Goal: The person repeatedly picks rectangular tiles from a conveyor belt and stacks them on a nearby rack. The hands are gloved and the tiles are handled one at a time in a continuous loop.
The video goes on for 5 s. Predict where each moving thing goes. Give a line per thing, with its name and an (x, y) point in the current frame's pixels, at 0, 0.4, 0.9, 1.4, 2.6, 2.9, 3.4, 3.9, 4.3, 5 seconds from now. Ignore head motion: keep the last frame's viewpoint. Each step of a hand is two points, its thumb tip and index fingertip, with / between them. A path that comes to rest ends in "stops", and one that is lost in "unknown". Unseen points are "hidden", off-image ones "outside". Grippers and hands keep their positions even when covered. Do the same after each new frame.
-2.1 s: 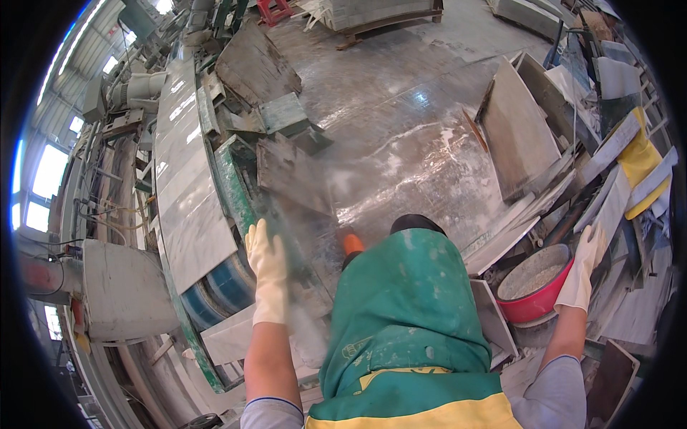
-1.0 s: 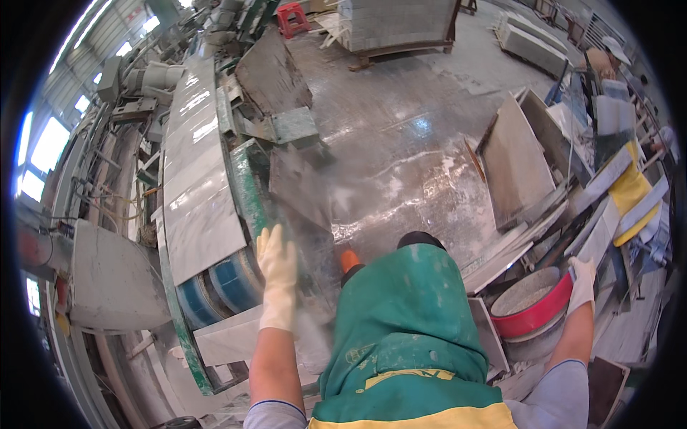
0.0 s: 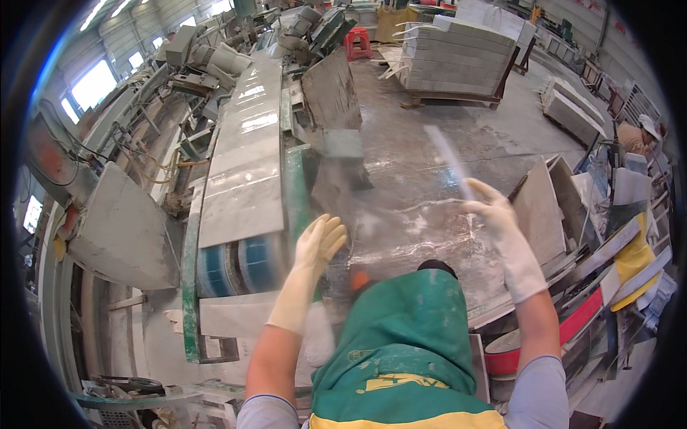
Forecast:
white rectangular marble tile: (452, 167) (245, 238) (240, 255) (241, 251) (245, 237) stops
left hand: (320, 219)/(325, 215) (242, 245)/(243, 243) (238, 261)/(231, 262) (239, 255)/(242, 265) (309, 245)/(305, 225) (306, 246)/(301, 225) (309, 245)/(301, 225) (312, 245)/(303, 224) stops
right hand: (469, 209)/(470, 184) (292, 255)/(270, 226) (475, 210)/(478, 195) (511, 251)/(513, 241) (592, 300)/(597, 303) (594, 299)/(599, 302) (589, 302)/(599, 303) (586, 302)/(596, 303) (584, 303)/(594, 304) (580, 306)/(590, 304)

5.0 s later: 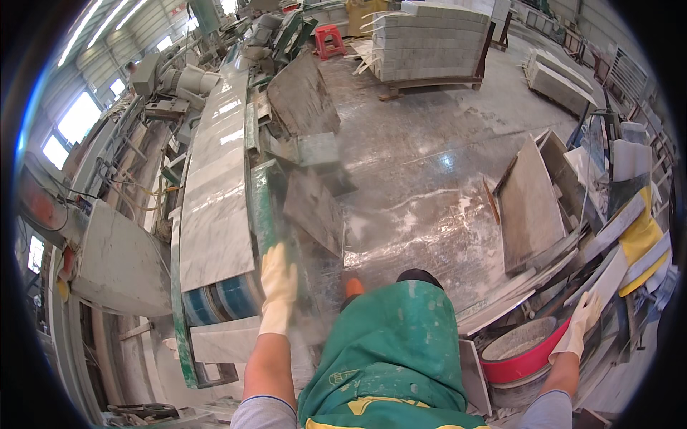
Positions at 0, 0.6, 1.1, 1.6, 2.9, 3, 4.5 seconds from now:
white rectangular marble tile: (606, 282) (606, 282) (606, 282) (606, 282) (602, 289) (602, 288) (217, 284)
left hand: (292, 265)/(280, 244) (295, 265)/(283, 244) (296, 264)/(284, 244) (296, 263)/(283, 243) (302, 264)/(291, 246) (302, 264)/(291, 246) (217, 288)/(215, 284)
right hand: (586, 294)/(597, 291) (584, 296)/(594, 293) (581, 299)/(593, 296) (579, 302)/(590, 299) (575, 305)/(588, 304) (573, 306)/(588, 305) (283, 271)/(261, 245)

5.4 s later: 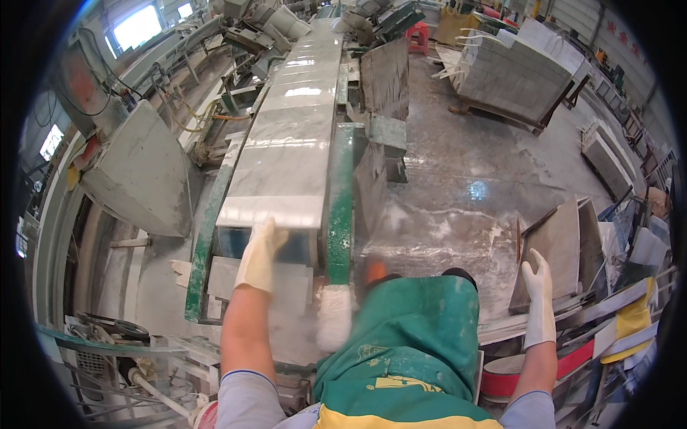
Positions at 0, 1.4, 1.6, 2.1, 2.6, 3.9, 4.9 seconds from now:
white rectangular marble tile: (272, 211) (279, 194) stops
left hand: (270, 216)/(275, 219) (341, 228)/(339, 204) (339, 227)/(336, 203) (337, 227)/(334, 204) (340, 227)/(338, 204) (345, 226)/(341, 202) (349, 228)/(345, 203)
right hand: (526, 265)/(532, 250) (583, 341)/(590, 345) (584, 343)/(586, 347) (581, 347)/(586, 352) (578, 347)/(585, 351) (575, 348)/(581, 352) (571, 349)/(578, 352)

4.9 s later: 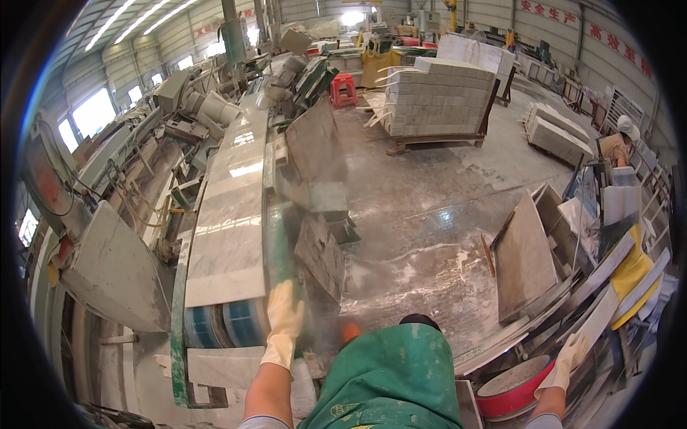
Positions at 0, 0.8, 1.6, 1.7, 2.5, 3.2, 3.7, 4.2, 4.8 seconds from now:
white rectangular marble tile: (597, 319) (597, 319) (596, 321) (595, 321) (606, 320) (290, 267) (227, 307) (230, 299) (228, 299)
left hand: (300, 303)/(289, 282) (303, 303)/(291, 281) (304, 302)/(293, 282) (305, 302)/(293, 282) (305, 299)/(296, 283) (282, 279)/(281, 268) (227, 316)/(223, 311) (232, 309)/(227, 305) (226, 308)/(231, 310)
right hand: (573, 336)/(583, 333) (570, 340)/(582, 337) (565, 341)/(584, 340) (565, 342)/(584, 339) (603, 304)/(599, 305) (327, 312)/(304, 269) (342, 294)/(330, 261) (478, 276)/(483, 258) (495, 293)/(500, 278)

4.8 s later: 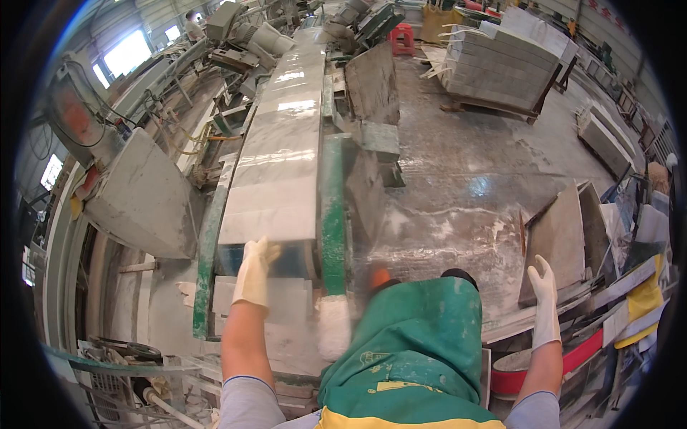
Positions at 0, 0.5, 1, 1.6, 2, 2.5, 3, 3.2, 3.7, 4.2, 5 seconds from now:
white rectangular marble tile: (267, 226) (269, 224) (273, 212) stops
left hand: (263, 236)/(267, 239) (267, 230)/(268, 231) (344, 240)/(337, 215) (335, 243)/(326, 217) (334, 243)/(327, 218) unknown
right hand: (530, 269)/(537, 256) (577, 303)/(586, 296) (594, 333)/(600, 335) (599, 334)/(603, 337) (594, 335)/(601, 338) (592, 334)/(599, 336) stops

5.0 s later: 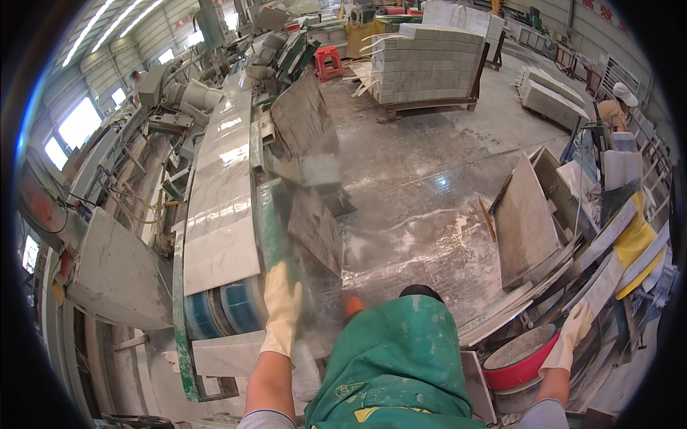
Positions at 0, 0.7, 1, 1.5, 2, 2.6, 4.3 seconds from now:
white rectangular marble tile: (600, 287) (600, 287) (599, 292) (606, 282) (429, 192) (223, 296) (221, 286)
left hand: (297, 284)/(282, 263) (299, 283)/(283, 262) (302, 284)/(285, 263) (295, 278)/(284, 264) (342, 247)/(350, 238) (221, 308)/(218, 304) (280, 273)/(267, 257)
right hand: (578, 306)/(587, 303) (573, 308)/(584, 305) (566, 315)/(582, 310) (578, 305)/(590, 296) (454, 256)/(450, 215) (322, 275)/(304, 248) (589, 297)/(598, 293)

